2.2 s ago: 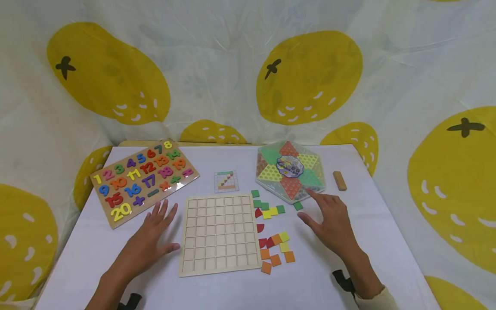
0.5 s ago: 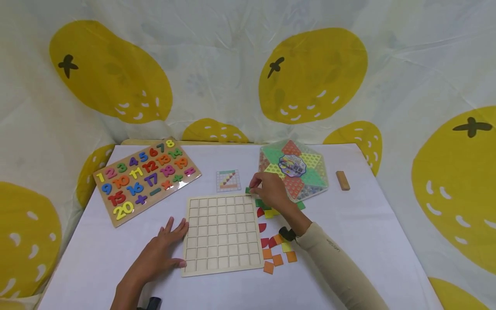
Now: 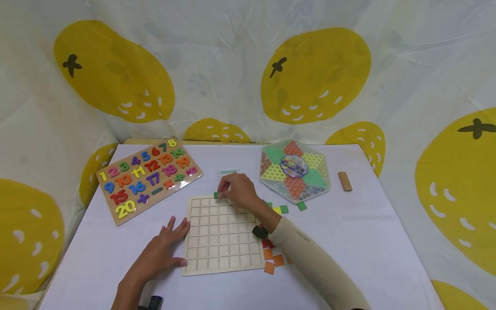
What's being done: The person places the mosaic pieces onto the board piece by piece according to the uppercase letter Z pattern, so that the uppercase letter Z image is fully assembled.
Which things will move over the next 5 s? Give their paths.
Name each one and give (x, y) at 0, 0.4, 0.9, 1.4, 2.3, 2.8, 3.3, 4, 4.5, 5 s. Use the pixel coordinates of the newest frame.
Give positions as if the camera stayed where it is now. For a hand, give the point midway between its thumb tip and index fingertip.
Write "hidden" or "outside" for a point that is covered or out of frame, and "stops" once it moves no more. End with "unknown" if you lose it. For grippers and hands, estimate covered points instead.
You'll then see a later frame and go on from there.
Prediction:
green square tile: (217, 195) (205, 201) stops
green square tile: (261, 203) (261, 203) (261, 203) (260, 203) (260, 203) (236, 198) (215, 201) stops
right hand: (223, 195) (211, 200) (210, 200) (241, 193) (262, 202) (243, 198) (221, 201) (232, 199) (271, 204) (271, 208)

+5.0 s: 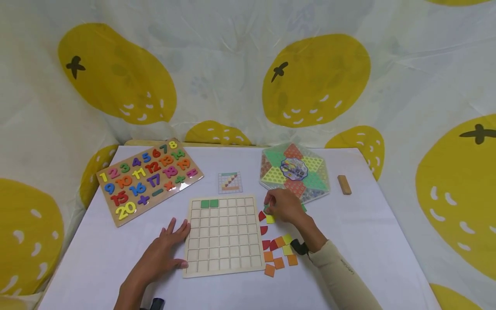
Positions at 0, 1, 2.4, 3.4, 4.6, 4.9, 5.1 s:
green square tile: (267, 208) (223, 201) stops
green square tile: (284, 211) (284, 211) (284, 211) (257, 204) (232, 202) stops
right hand: (271, 210) (231, 201) (287, 214) (264, 204) (245, 199) (267, 198) (284, 200)

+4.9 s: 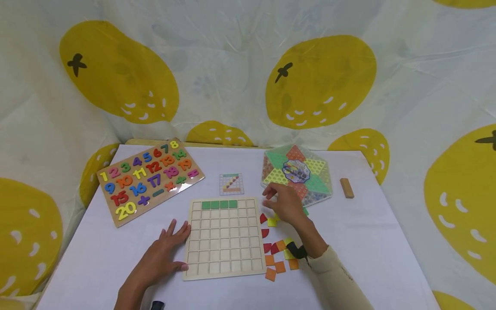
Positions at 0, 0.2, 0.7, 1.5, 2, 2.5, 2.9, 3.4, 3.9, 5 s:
green square tile: (305, 211) (305, 211) (303, 210) (288, 218) (254, 209) (242, 203) stops
right hand: (268, 201) (287, 203) (310, 215) (295, 218) (261, 208) (248, 202) (247, 203) (261, 207) (269, 220) (265, 216)

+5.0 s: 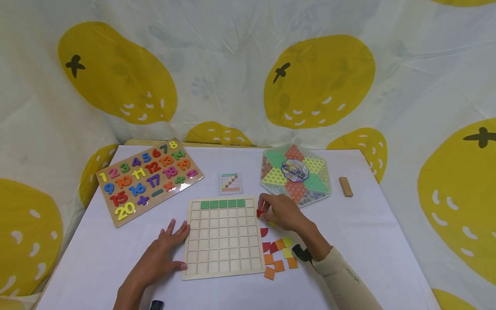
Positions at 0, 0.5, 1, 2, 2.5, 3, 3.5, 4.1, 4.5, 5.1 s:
red quarter-circle tile: (259, 213) (246, 209) (240, 211) stops
yellow square tile: (270, 222) (270, 222) (270, 222) (270, 222) (269, 221) (246, 213) (232, 211) stops
right hand: (264, 215) (251, 211) (248, 211) (276, 219) (275, 222) (254, 213) (238, 212) (237, 213) (243, 209) (274, 215)

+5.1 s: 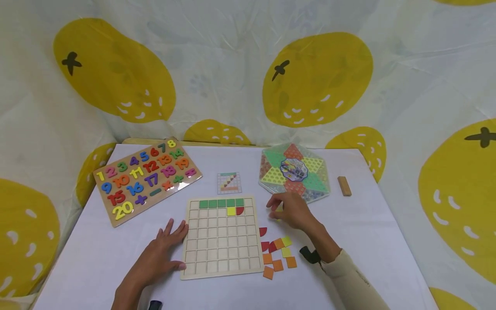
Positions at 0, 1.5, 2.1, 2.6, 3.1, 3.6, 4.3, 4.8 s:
red quarter-circle tile: (263, 231) (238, 219) (231, 221) stops
yellow square tile: (278, 214) (278, 214) (278, 214) (278, 214) (278, 214) (270, 215) (233, 216) (221, 221)
right hand: (273, 214) (243, 220) (234, 221) (254, 213) (283, 217) (275, 217) (239, 218) (227, 220)

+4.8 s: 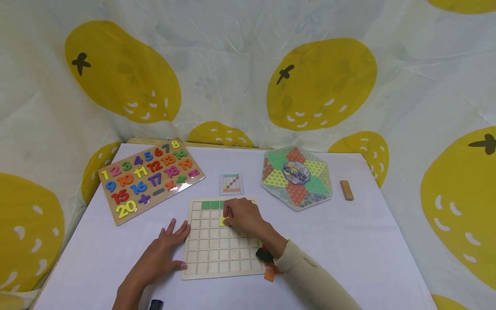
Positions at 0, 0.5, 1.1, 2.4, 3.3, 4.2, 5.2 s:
red quarter-circle tile: (266, 247) (266, 247) (266, 247) (250, 233) (223, 232) stops
yellow square tile: (288, 244) (288, 244) (288, 244) (288, 244) (288, 244) (288, 244) (279, 237)
right hand: (229, 221) (232, 222) (265, 227) (255, 236) (226, 234) (276, 235) (284, 239)

